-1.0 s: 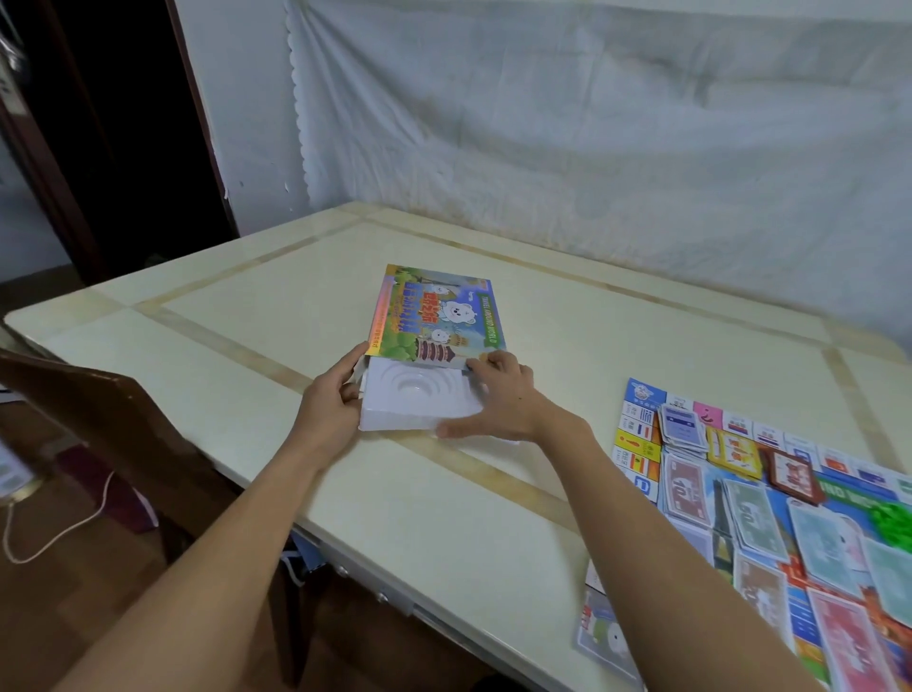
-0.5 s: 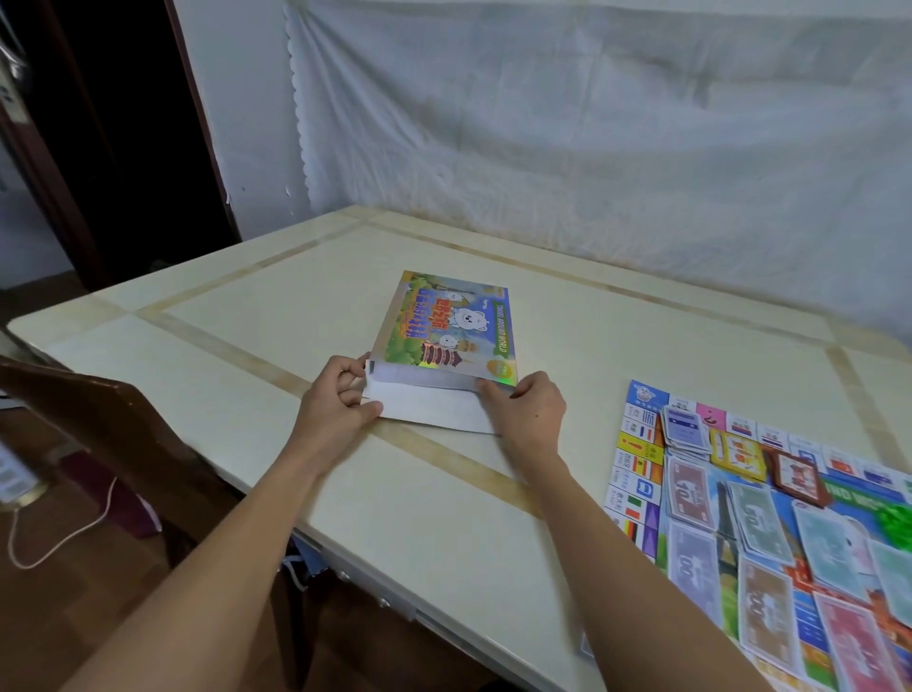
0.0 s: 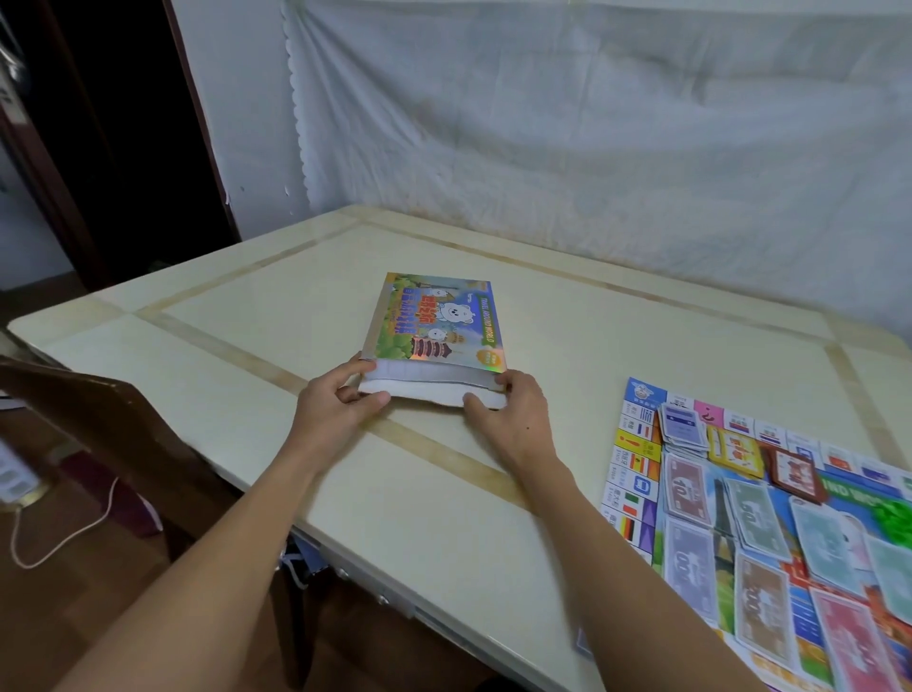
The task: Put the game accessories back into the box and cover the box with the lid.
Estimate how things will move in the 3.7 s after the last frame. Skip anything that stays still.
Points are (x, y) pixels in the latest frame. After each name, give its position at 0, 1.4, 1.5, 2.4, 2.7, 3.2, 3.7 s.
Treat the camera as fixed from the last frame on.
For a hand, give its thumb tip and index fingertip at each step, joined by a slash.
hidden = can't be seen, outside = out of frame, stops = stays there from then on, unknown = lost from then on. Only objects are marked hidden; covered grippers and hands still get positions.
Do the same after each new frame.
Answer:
colorful board game box: (436, 328) (438, 344) (440, 347) (439, 348) (454, 354) (467, 348) (582, 303)
left hand: (387, 397)/(379, 369) (373, 382)/(371, 373) (374, 382)/(372, 376) (418, 410)/(424, 394) (384, 402)/(420, 376) (400, 391)/(420, 371) (534, 335)/(544, 325)
right hand: (471, 395)/(497, 381) (473, 383)/(504, 390) (456, 393)/(501, 389) (497, 400)/(501, 371) (444, 417)/(481, 408) (528, 411)/(507, 379) (619, 350)/(617, 337)

